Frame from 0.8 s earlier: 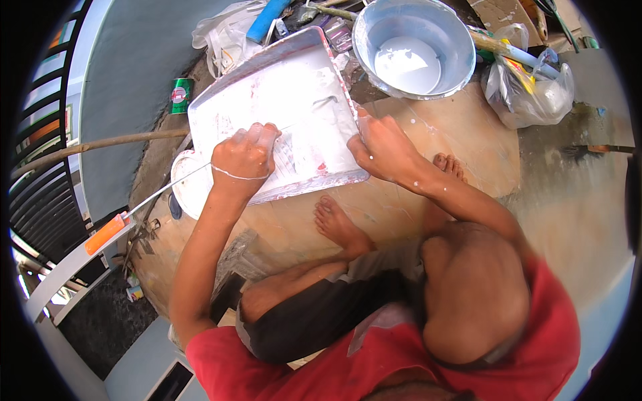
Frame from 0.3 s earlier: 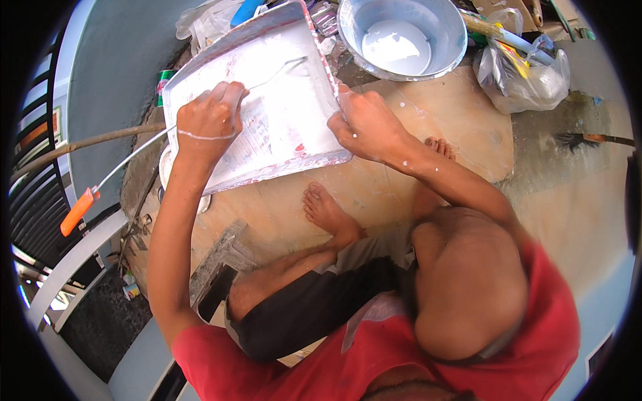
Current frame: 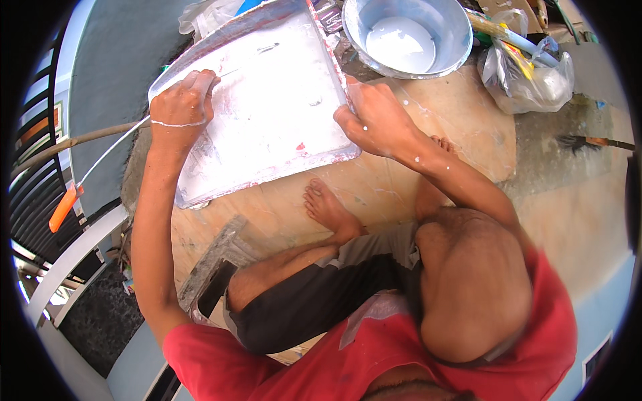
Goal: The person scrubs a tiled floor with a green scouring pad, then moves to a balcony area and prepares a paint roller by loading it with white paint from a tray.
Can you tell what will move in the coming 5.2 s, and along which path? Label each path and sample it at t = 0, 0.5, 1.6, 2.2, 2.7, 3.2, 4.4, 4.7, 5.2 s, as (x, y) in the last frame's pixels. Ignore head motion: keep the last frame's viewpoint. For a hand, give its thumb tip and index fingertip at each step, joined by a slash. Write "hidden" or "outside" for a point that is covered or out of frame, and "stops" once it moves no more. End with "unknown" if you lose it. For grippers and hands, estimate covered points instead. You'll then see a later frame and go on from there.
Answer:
paint tray: (259, 106) (258, 116) (259, 117) (268, 111) (269, 113) (263, 105) (268, 95) (266, 101) (265, 106)
paint roller with orange handle: (160, 112) (157, 99) (170, 104) (189, 118) (181, 118) (176, 133) (188, 129) (178, 125) (187, 128)
left hand: (210, 86)/(212, 80) (207, 79)/(208, 73) (226, 80)/(229, 74) (232, 100)/(235, 96) (224, 102)/(225, 100) (221, 114)/(224, 110) (228, 117)/(230, 113) (219, 112)/(223, 109) (233, 109)/(235, 106)
right hand: (344, 109)/(349, 94) (342, 117)/(344, 102) (345, 126)/(347, 111) (336, 128)/(342, 105) (329, 122)/(336, 96) (341, 120)/(343, 91) (344, 114)/(349, 97) (346, 120)/(348, 86) (346, 121)/(350, 94)

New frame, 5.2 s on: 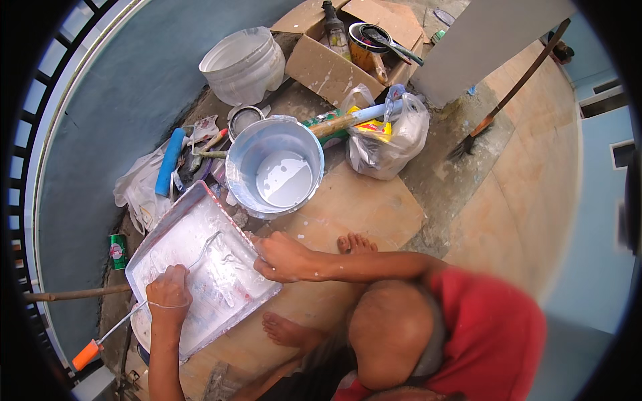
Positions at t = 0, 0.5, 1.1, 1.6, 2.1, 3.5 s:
paint tray: (201, 271) (202, 275) (206, 282) (203, 284) (203, 275) (173, 233)
paint roller with orange handle: (150, 299) (143, 285) (135, 284) (132, 278) (133, 282) (64, 200)
left hand: (179, 277)/(179, 275) (175, 271)/(176, 264) (166, 267)/(168, 261) (163, 260)/(163, 254) (164, 254)/(161, 255) (137, 179)/(130, 172)
right hand: (262, 263)/(257, 239) (262, 260)/(260, 249) (263, 261)/(263, 254) (260, 265)/(263, 258) (259, 267)/(260, 257) (253, 260)/(241, 256)

